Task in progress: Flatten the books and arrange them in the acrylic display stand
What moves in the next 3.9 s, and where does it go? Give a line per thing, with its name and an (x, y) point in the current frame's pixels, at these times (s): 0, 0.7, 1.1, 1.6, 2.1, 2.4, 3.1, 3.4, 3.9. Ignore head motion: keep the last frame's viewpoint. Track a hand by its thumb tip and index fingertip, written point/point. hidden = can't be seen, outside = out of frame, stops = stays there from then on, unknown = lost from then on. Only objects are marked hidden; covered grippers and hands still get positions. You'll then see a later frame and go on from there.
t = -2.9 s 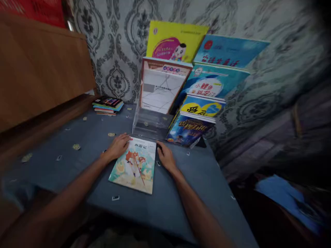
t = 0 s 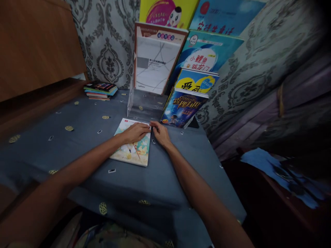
left hand: (146, 133)/(152, 133) (141, 147)/(148, 149) (139, 162)/(148, 166) (136, 157)/(145, 160) (121, 120)/(128, 122) (121, 120)/(128, 121) (123, 121)/(129, 121) (124, 121)/(128, 120) (122, 120)/(126, 119)
right hand: (153, 128)/(148, 122) (153, 128)/(148, 124) (153, 129)/(147, 124) (152, 129)/(148, 124) (123, 134)/(119, 130) (104, 157)/(102, 147) (146, 131)/(144, 125) stops

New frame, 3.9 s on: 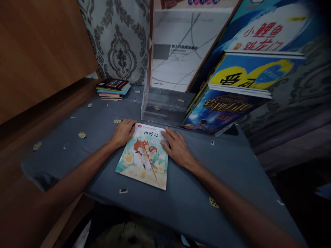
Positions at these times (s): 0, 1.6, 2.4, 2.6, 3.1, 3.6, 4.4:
Journey to the West illustrated book: (144, 154) (150, 149) (157, 148) (158, 147) (152, 151) (149, 155) (151, 155)
right hand: (161, 142)/(159, 133) (164, 160)/(174, 138) (176, 144)/(162, 139) (181, 141)/(165, 140) (175, 147)/(161, 151) (173, 148)/(162, 149) (180, 140)/(160, 141)

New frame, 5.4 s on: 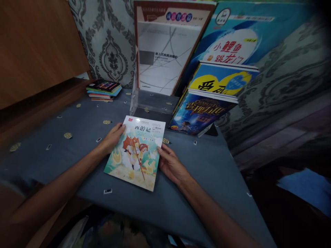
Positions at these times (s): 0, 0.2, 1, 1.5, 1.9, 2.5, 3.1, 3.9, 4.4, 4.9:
Journey to the West illustrated book: (137, 151) (137, 151) (123, 161) (122, 157) (122, 156) (122, 164) (120, 167) (121, 165) (134, 140) (139, 143)
right hand: (156, 148)/(152, 141) (157, 147)/(152, 141) (155, 147)/(155, 141) (154, 152)/(147, 149) (153, 152)/(147, 149) (148, 159)/(143, 156) (130, 159)/(125, 146) (140, 161)/(150, 142) (161, 128)/(150, 128) (166, 129)/(155, 138)

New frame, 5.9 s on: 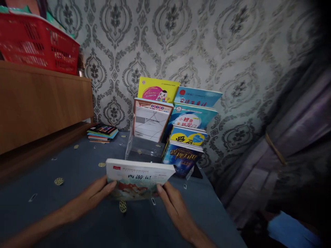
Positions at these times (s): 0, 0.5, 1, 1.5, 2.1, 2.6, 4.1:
Journey to the West illustrated book: (137, 181) (155, 120) (157, 111) (154, 113) (153, 112) (153, 112) (150, 120)
left hand: (116, 181)/(116, 183) (134, 120)/(134, 120) (139, 109)/(141, 105) (139, 111)/(141, 108) (140, 109)/(141, 111) (139, 107)/(138, 111) (138, 109)/(136, 113)
right hand: (157, 186)/(150, 182) (172, 128)/(166, 131) (172, 115)/(168, 117) (168, 116)/(164, 119) (165, 115)/(165, 118) (167, 119)/(165, 113) (166, 113)/(166, 104)

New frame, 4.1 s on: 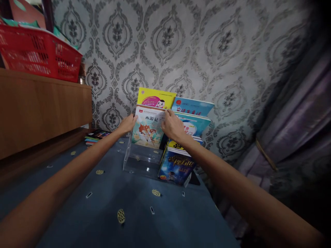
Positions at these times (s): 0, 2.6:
left hand: (137, 117)/(135, 120) (139, 102)/(137, 110)
right hand: (164, 121)/(164, 113) (172, 102)/(170, 97)

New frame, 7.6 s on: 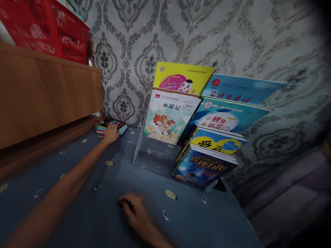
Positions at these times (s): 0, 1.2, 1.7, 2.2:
black book with colorful lettering: (112, 124) (110, 128) (99, 150) (89, 162)
left hand: (119, 132)/(119, 126) (105, 137)/(111, 133) (85, 159)/(98, 150) (92, 155)/(96, 151)

